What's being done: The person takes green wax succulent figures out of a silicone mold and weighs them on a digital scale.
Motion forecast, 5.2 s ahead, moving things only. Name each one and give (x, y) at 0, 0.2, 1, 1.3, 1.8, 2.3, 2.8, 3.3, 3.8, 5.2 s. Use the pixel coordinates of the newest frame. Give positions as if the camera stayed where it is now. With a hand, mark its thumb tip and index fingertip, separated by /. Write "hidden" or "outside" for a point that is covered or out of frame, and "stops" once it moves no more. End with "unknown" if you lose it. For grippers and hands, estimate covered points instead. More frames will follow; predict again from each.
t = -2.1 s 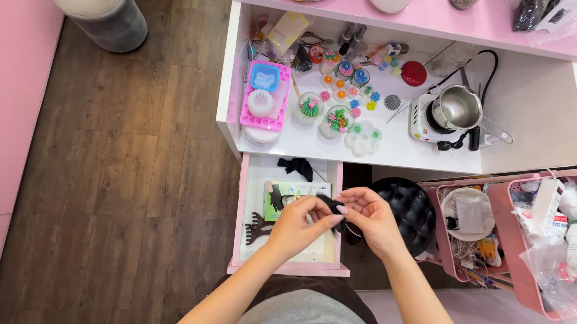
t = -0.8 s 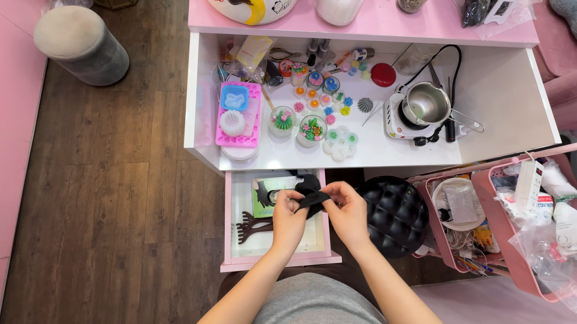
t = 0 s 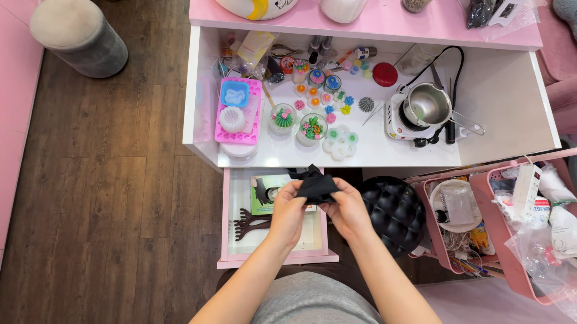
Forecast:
black disposable glove: (316, 187) (326, 203) (329, 194) (330, 188) (330, 189) (319, 210) (320, 205) (331, 236) (333, 191) (342, 205)
left hand: (309, 194)/(310, 187) (311, 193)/(313, 195) (312, 199)/(314, 194) (307, 195)/(305, 193) (312, 204)/(311, 203) (304, 212)/(303, 211) (315, 225)/(312, 218) (323, 229)/(320, 232) (314, 196)/(312, 189) (345, 180)/(343, 149)
right hand: (328, 189)/(326, 182) (336, 190)/(332, 180) (331, 217)/(335, 209) (333, 207)/(334, 185) (329, 215)/(337, 205) (338, 224)/(334, 220) (344, 212)/(332, 209) (350, 234)/(347, 232) (363, 212)/(348, 211) (346, 151)/(359, 166)

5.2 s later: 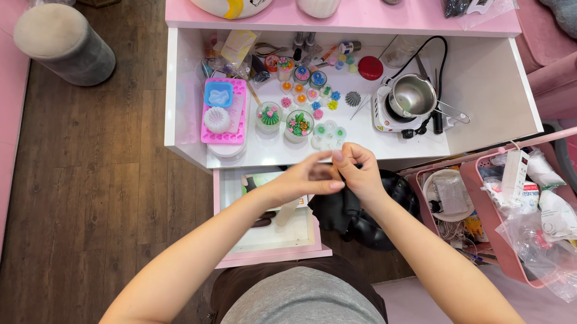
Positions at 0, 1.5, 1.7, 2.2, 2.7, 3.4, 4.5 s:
black disposable glove: (335, 207) (309, 166) (309, 177) (310, 170) (331, 175) (335, 201) (349, 165)
left hand: (336, 182)/(334, 152) (310, 162)/(302, 144) (304, 168)/(301, 164) (334, 192)/(338, 177) (356, 212)/(363, 198) (297, 180)/(299, 195) (339, 201)/(326, 209)
right hand: (337, 153)/(351, 168) (316, 169)/(326, 179) (319, 177)/(325, 177) (333, 179)/(326, 177) (326, 151)/(309, 141) (312, 200)/(304, 188) (378, 125)/(342, 98)

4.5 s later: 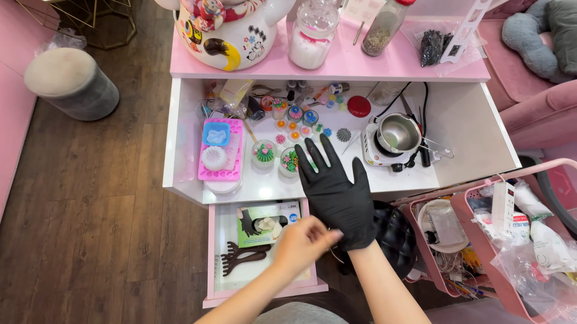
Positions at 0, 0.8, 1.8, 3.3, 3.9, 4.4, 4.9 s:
black disposable glove: (339, 196) (371, 212) (324, 216) (369, 262) (342, 239) (337, 247) (342, 252)
black disposable glove: hidden hidden (302, 215) (322, 265) (309, 227) (299, 225) (303, 231)
left hand: (333, 229)/(320, 236) (296, 224)/(293, 225) (294, 230)/(296, 243) (317, 233)/(298, 244) (310, 241)/(298, 235) (292, 230)/(285, 229) (305, 240)/(294, 233)
right hand: (364, 158)/(329, 133) (359, 190)/(341, 176) (307, 196)/(299, 201) (325, 280)/(314, 255) (315, 223)/(315, 218) (303, 239)/(312, 232) (310, 235)/(316, 236)

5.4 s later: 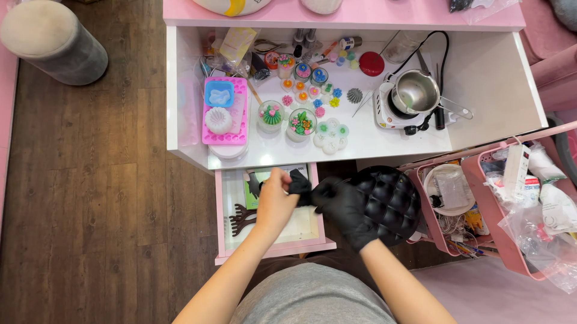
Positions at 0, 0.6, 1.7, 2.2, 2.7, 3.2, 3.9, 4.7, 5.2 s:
black disposable glove: (345, 212) (361, 212) (371, 210) (359, 211) (369, 197) (386, 193) (365, 210) (348, 204) (375, 204)
black disposable glove: (301, 188) (308, 196) (312, 209) (308, 200) (308, 193) (309, 201) (320, 200) (310, 192) (314, 206)
left hand: (295, 191)/(286, 181) (296, 190)/(293, 184) (312, 215)/(301, 207) (311, 206)/(300, 197) (308, 204)/(297, 197) (306, 217)/(295, 212) (308, 210)/(297, 197) (294, 190)/(294, 186) (314, 211)/(312, 188)
right hand: (309, 201)/(311, 197) (318, 199)/(316, 198) (327, 212)/(328, 202) (319, 209)/(320, 193) (352, 166)/(341, 158) (364, 183)/(358, 175) (325, 198)/(319, 186) (321, 187)/(327, 177) (337, 186)/(333, 181)

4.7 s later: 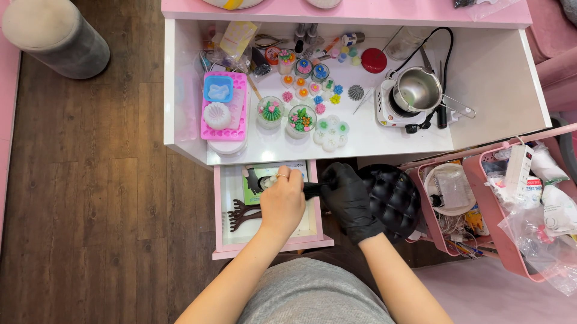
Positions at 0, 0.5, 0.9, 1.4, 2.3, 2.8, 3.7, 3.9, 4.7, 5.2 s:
black disposable glove: (350, 202) (378, 203) (367, 205) (380, 198) (363, 191) (372, 195) (365, 193) (358, 180) (368, 182) (386, 171)
black disposable glove: (312, 190) (316, 204) (307, 224) (305, 216) (317, 189) (316, 186) (332, 200) (327, 201) (332, 157) (328, 167)
left hand: (295, 188)/(296, 183) (316, 208)/(314, 185) (316, 209)/(312, 207) (310, 210)/(311, 203) (303, 193)/(299, 190) (300, 192)/(303, 188) (321, 174)/(310, 148) (348, 191)/(340, 165) (332, 172)/(313, 152) (317, 162)/(318, 156)
right hand: (323, 185)/(329, 174) (339, 184)/(336, 179) (322, 222)/(309, 167) (345, 171)/(328, 173) (329, 188)/(323, 170) (334, 187)/(332, 169) (346, 155)/(334, 169) (338, 142)/(335, 164) (360, 135)/(327, 125) (377, 121)/(335, 117)

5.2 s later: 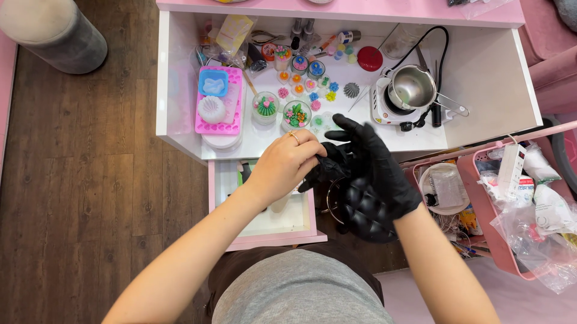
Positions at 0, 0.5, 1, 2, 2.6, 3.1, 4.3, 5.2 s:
black disposable glove: (386, 171) (378, 163) (351, 177) (367, 187) (351, 191) (387, 174) (307, 196) (337, 185)
black disposable glove: (328, 167) (338, 165) (298, 163) (308, 163) (307, 172) (295, 162) (263, 151) (282, 140)
left hand: (317, 161)/(318, 155) (316, 183)/(316, 178) (301, 190)/(304, 188) (314, 172)/(327, 152) (316, 182)/(327, 150) (299, 177)/(315, 145) (247, 134)/(265, 121) (276, 111)/(301, 94)
right hand: (378, 121)/(336, 117) (336, 157)/(333, 147) (308, 168)/(303, 159) (337, 162)/(339, 146) (325, 176)/(324, 176) (360, 145)/(354, 142) (280, 183)/(279, 177) (307, 164)/(313, 152)

